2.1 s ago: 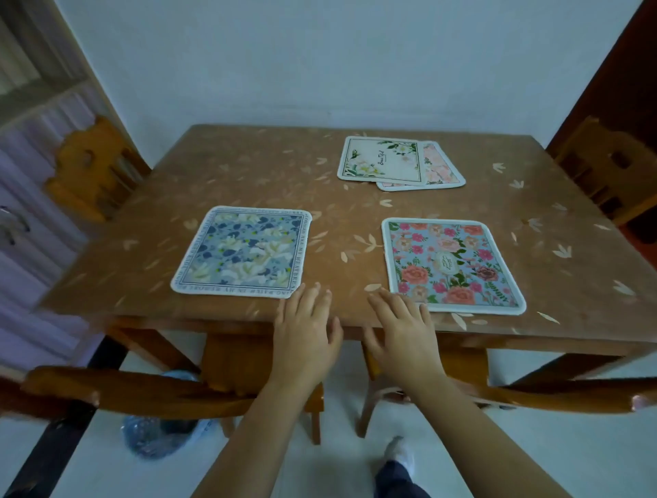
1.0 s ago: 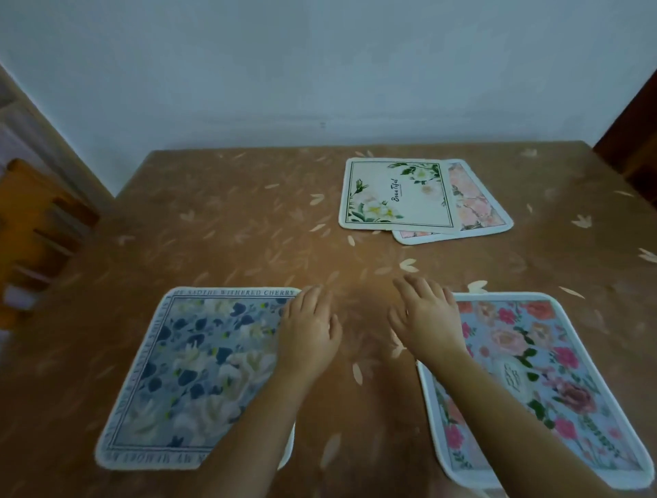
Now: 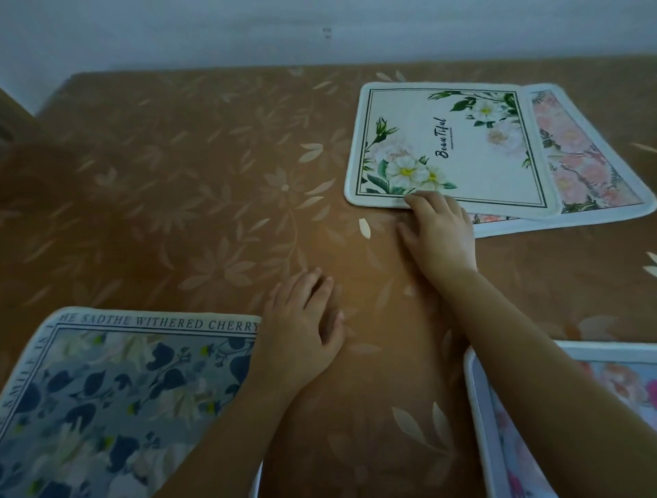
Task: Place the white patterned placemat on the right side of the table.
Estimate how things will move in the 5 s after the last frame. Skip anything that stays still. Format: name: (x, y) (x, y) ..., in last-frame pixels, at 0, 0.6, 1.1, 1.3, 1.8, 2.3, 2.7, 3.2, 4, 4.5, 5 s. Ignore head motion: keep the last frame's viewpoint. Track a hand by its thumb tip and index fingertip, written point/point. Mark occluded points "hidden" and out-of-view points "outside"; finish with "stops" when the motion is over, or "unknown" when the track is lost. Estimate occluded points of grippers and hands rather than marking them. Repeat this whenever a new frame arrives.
white floral "Beautiful" placemat: (448, 144) (447, 143) (427, 172) (413, 206) (356, 343) outside outside outside outside outside outside
left hand: (338, 311)/(328, 281) (336, 311)/(328, 282) (339, 315)/(324, 270) (330, 315)/(316, 267) (263, 464)/(266, 457) outside outside outside outside outside outside
right hand: (404, 220)/(411, 196) (416, 198)/(414, 197) (395, 244)/(392, 241) (387, 297)/(382, 291) (319, 474)/(311, 470) outside outside outside outside outside outside

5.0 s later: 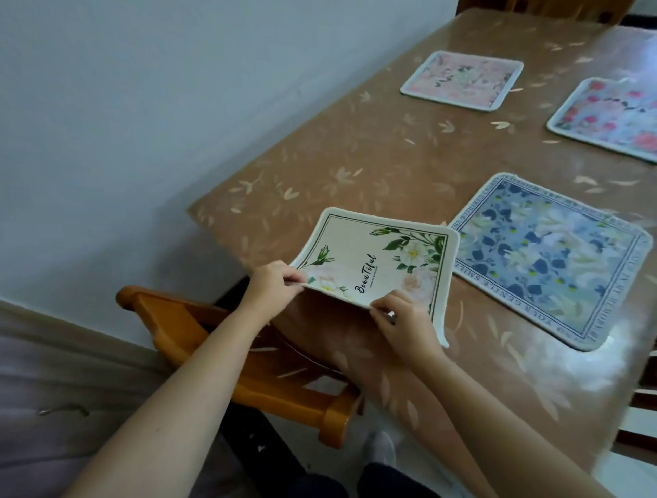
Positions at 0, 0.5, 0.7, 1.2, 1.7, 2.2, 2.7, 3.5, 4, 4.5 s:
white floral "Beautiful" placemat: (373, 265) (359, 238) (346, 226) (325, 222) (314, 216) (302, 209) stops
left hand: (302, 285)/(305, 282) (286, 252)/(290, 247) (276, 237)/(280, 233) (276, 244)/(279, 241) (267, 225)/(270, 222) (257, 254)/(261, 251) (248, 253)/(249, 251) (250, 258)/(254, 251) (251, 256)/(252, 254) (249, 251)/(250, 249)
right hand: (372, 309)/(373, 308) (341, 273)/(342, 274) (321, 263)/(321, 262) (288, 256)/(289, 256) (274, 275)/(287, 266) (270, 257)/(270, 257) (284, 270)/(286, 268) (294, 271)/(299, 265) (311, 275)/(309, 271) (315, 292)/(319, 280)

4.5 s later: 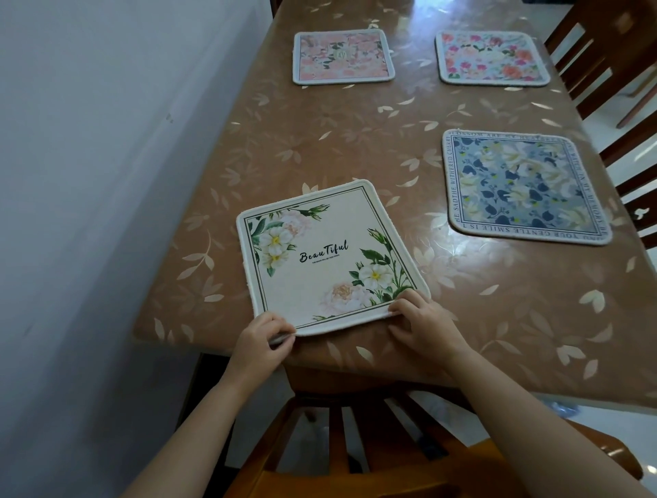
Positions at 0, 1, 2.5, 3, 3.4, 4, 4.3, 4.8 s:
white floral "Beautiful" placemat: (326, 252) (348, 253) (347, 259) stops
left hand: (291, 337)/(295, 334) (284, 323)/(288, 318) (297, 337)/(294, 316) (298, 341)/(297, 323) (297, 340)/(296, 322) (299, 338)/(298, 319) (316, 330)/(315, 306) (342, 329)/(339, 297)
right hand: (397, 332)/(396, 318) (403, 339)/(401, 333) (397, 352)/(398, 317) (396, 347)/(398, 314) (396, 349)/(397, 316) (396, 350)/(395, 315) (390, 334)/(391, 302) (348, 332)/(355, 293)

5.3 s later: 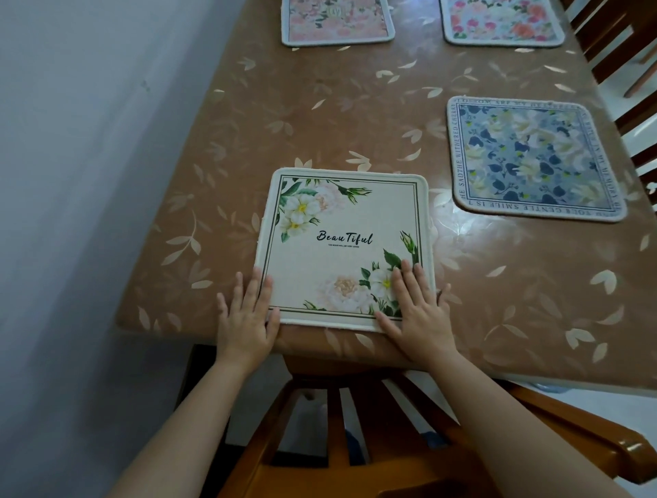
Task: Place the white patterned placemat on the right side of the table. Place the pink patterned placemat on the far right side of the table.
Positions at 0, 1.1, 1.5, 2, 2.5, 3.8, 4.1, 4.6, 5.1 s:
left hand: (275, 307)/(264, 274) (347, 291)/(342, 261) (511, 307)/(504, 275) outside outside outside outside outside outside
right hand: (376, 308)/(398, 267) (409, 303)/(420, 269) (550, 311)/(555, 273) outside outside outside outside outside outside

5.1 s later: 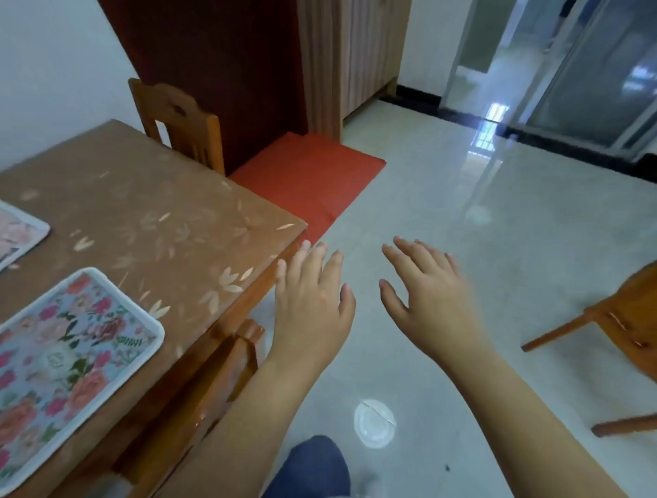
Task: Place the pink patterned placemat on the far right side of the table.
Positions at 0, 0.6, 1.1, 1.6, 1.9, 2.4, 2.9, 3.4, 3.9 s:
left hand: (341, 285)/(336, 254) (270, 167)/(258, 154) (256, 108)/(239, 108) (231, 88)/(215, 83) (188, 91)/(169, 86) (138, 122)/(116, 119) (91, 154)/(65, 155) (57, 204)/(39, 212) (48, 220)/(31, 226)
right hand: (386, 283)/(390, 252) (288, 153)/(281, 134) (263, 102)/(249, 89) (238, 75)/(223, 65) (190, 72)/(172, 62) (120, 91)/(98, 87) (71, 135)/(51, 138) (49, 193)/(26, 201) (36, 217)/(18, 224)

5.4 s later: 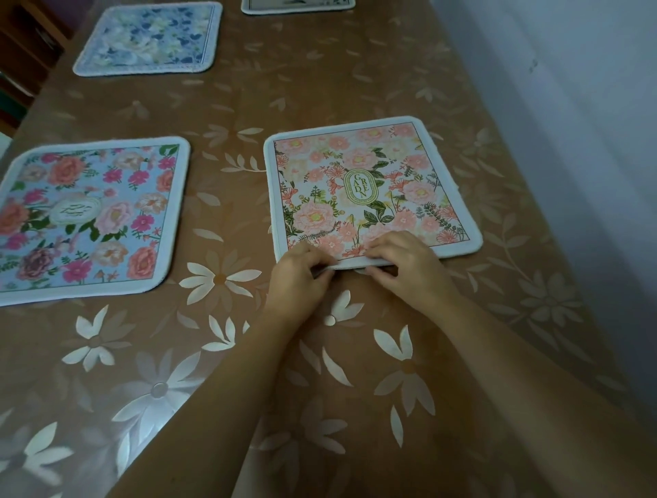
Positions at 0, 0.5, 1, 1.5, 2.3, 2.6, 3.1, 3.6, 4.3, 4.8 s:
pale pink floral placemat: (361, 187) (322, 289) (314, 390) (331, 449) (331, 459) (330, 458) (332, 462) (337, 468) (336, 456) (336, 456)
left hand: (328, 266)/(332, 261) (271, 419)/(278, 409) outside outside outside outside outside outside outside outside
right hand: (371, 267)/(371, 255) (371, 401)/(365, 385) outside outside outside outside outside outside outside/(450, 481) outside/(431, 494)

